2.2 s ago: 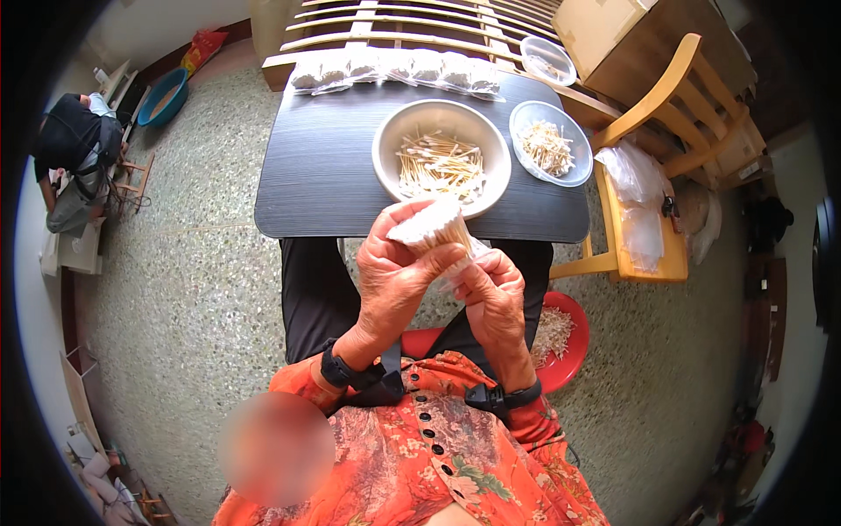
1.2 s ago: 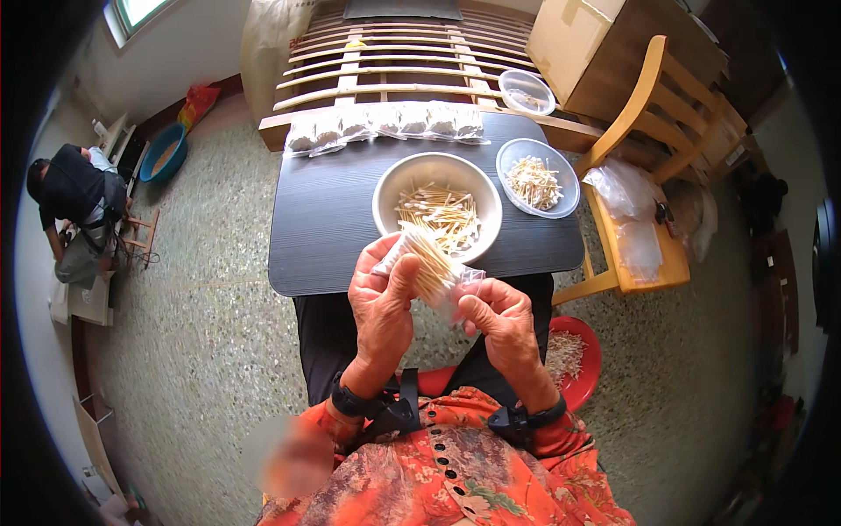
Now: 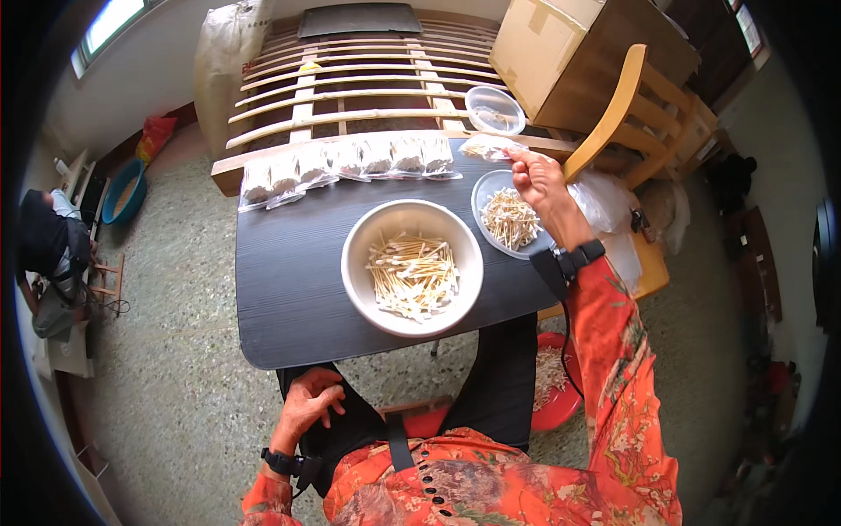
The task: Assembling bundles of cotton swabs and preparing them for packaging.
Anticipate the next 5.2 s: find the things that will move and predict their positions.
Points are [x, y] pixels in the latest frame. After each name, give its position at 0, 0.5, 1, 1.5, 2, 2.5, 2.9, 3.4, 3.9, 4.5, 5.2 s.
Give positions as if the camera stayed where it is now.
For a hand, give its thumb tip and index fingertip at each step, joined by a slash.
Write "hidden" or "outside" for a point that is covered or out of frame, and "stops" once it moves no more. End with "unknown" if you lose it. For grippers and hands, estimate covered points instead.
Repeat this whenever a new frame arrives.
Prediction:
small clear bag of cotton swabs: [490, 149] [473, 143] [467, 145] [467, 153] [468, 157] [467, 156] [464, 152] [459, 154] [460, 154] [470, 152] [470, 152]
translucent bluish plastic bowl of swabs: [511, 214] [511, 214] [511, 214] [511, 214] [511, 214] [511, 214] [511, 214] [511, 214] [511, 214] [515, 215] [528, 203]
left hand: [339, 391]/[338, 382] [323, 381]/[329, 381] [322, 377]/[327, 378] [318, 375]/[324, 376] [315, 375]/[320, 373] [315, 373]/[319, 371] [313, 371]/[321, 372] [310, 370]/[317, 369] [307, 371]/[314, 370] [304, 364]/[312, 364] [301, 361]/[309, 357]
right hand: [510, 150]/[506, 151] [490, 141]/[486, 140] [484, 146]/[484, 153] [480, 130]/[478, 127] [470, 145]/[459, 137] [476, 143]/[468, 133] [470, 165]/[479, 135] [457, 181]/[462, 132] [455, 174]/[463, 133] [538, 217]/[545, 224] [554, 211]/[542, 229]

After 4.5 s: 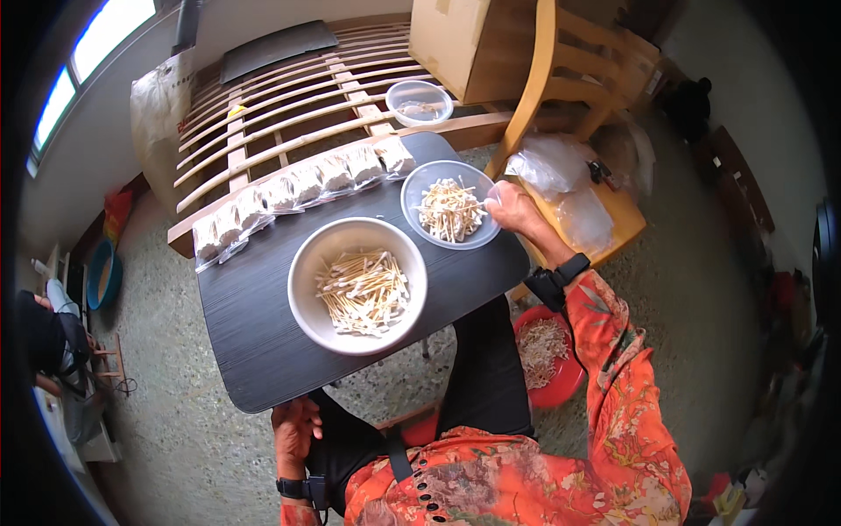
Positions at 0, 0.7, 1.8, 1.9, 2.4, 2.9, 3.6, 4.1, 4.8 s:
translucent bluish plastic bowl of swabs: [451, 205] [460, 189] stops
left hand: [293, 402]/[302, 399] [290, 399]/[297, 394] [260, 417]/[265, 408] [271, 421]/[279, 414] [405, 390]/[407, 388] [366, 384]/[393, 386] [316, 382]/[330, 370] [351, 390]/[360, 376] [328, 381]/[355, 373]
right hand: [479, 199]/[489, 203] [492, 188]/[486, 210] [443, 340]/[439, 343] [440, 343]/[436, 345] [440, 420]/[428, 406] [372, 419]/[356, 419] [324, 407]/[316, 422] [348, 405]/[343, 397] [331, 396]/[326, 391]

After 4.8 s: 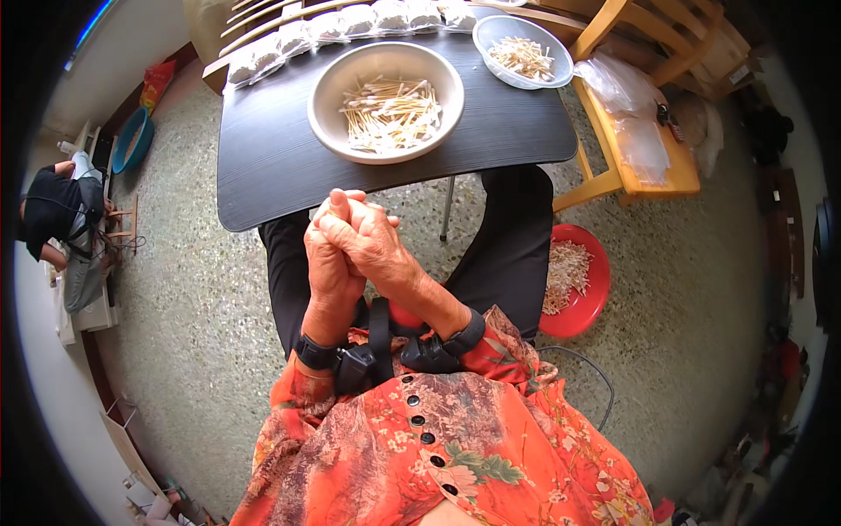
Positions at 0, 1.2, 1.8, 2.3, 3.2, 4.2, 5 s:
left hand: [326, 195]/[360, 198] [354, 190]/[368, 200] [342, 179]/[369, 189] [332, 183]/[356, 189] [330, 185]/[377, 174] [327, 174]/[379, 167] [472, 312]/[481, 222]
right hand: [324, 217]/[322, 217] [344, 204]/[335, 219] [336, 209]/[333, 214] [356, 188]/[330, 213] [389, 155]/[343, 186] [410, 149]/[379, 162] [521, 52]/[505, 52]

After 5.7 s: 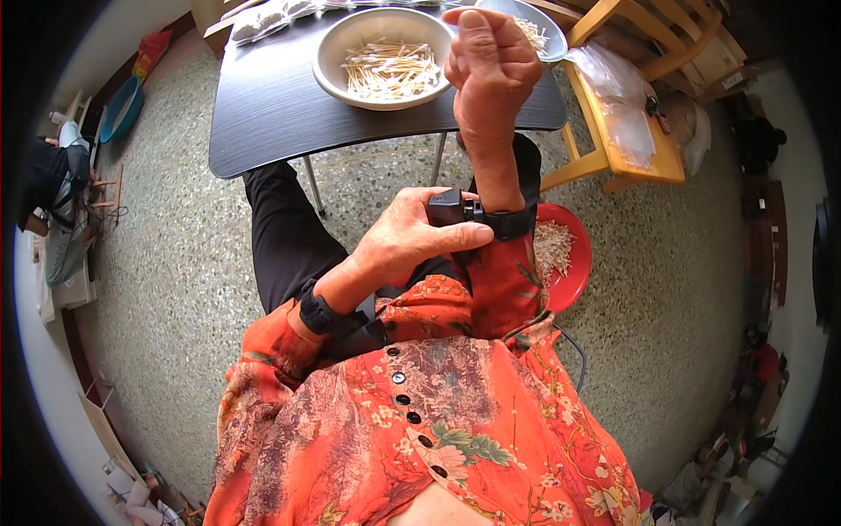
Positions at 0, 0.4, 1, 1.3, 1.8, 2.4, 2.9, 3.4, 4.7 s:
left hand: [486, 237]/[482, 217] [481, 233]/[474, 227] [468, 246]/[475, 211] [472, 246]/[475, 218] [473, 234]/[462, 226] [475, 250]/[467, 214] [371, 129]/[393, 137] [313, 116]/[306, 149] [378, 198]/[371, 191]
right hand: [474, 17]/[456, 18] [427, 34]/[436, 38] [525, 23]/[503, 21] [493, 21]/[471, 23] [436, 32]/[427, 34] [487, 44]/[477, 43] [468, 75]/[462, 75] [405, 124]/[412, 136] [409, 134]/[413, 139]

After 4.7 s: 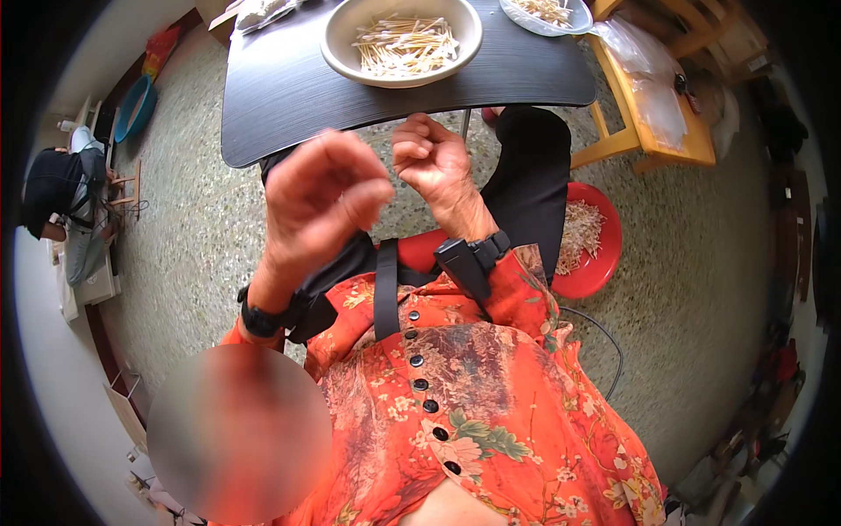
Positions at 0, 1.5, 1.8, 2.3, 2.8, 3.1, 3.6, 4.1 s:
left hand: [386, 188]/[379, 179] [454, 285]/[482, 274] [460, 265]/[488, 242] [460, 261]/[487, 240] [464, 253]/[491, 231] [456, 226]/[486, 181] [239, 91]/[245, 108] [327, 133]/[341, 154]
right hand: [425, 114]/[429, 119] [425, 99]/[380, 86] [414, 98]/[370, 93] [364, 127]/[342, 159] [350, 160]/[362, 171] [413, 109]/[393, 127] [446, 100]/[417, 103] [424, 118]/[401, 138]

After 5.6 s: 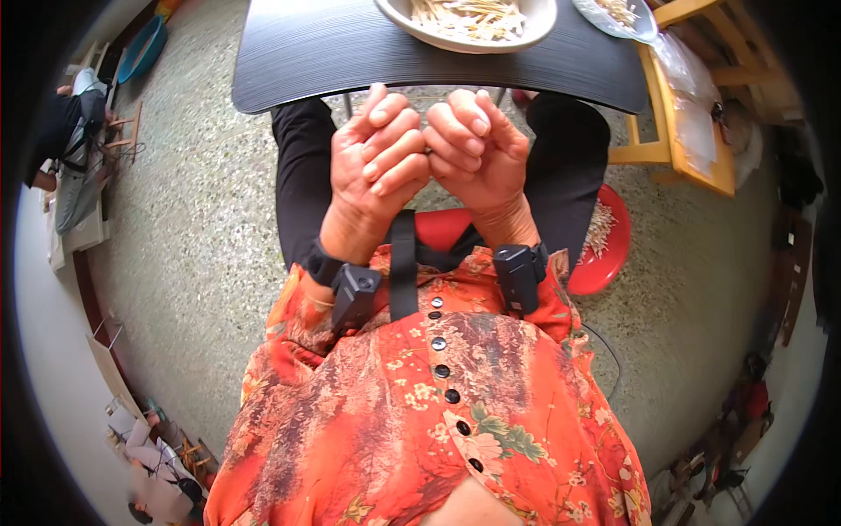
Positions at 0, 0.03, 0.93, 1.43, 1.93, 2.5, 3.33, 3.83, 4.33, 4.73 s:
large metal bowl of swabs: [467, 13] [467, 13] [467, 13] [467, 13] outside [436, 1] [402, 17] stops
left hand: [378, 87]/[370, 122] [376, 85]/[367, 123] [383, 95]/[395, 119] [431, 66]/[416, 40] [428, 70]/[423, 49] [416, 82]/[412, 62] [389, 108]/[380, 85] [366, 10]/[367, 5] [373, 35]/[373, 23] [374, 28]/[367, 26]
right hand: [489, 92]/[486, 128] [491, 92]/[487, 130] [449, 102]/[440, 129] [550, 29]/[541, 49] outside/[551, 1] outside outside outside outside outside

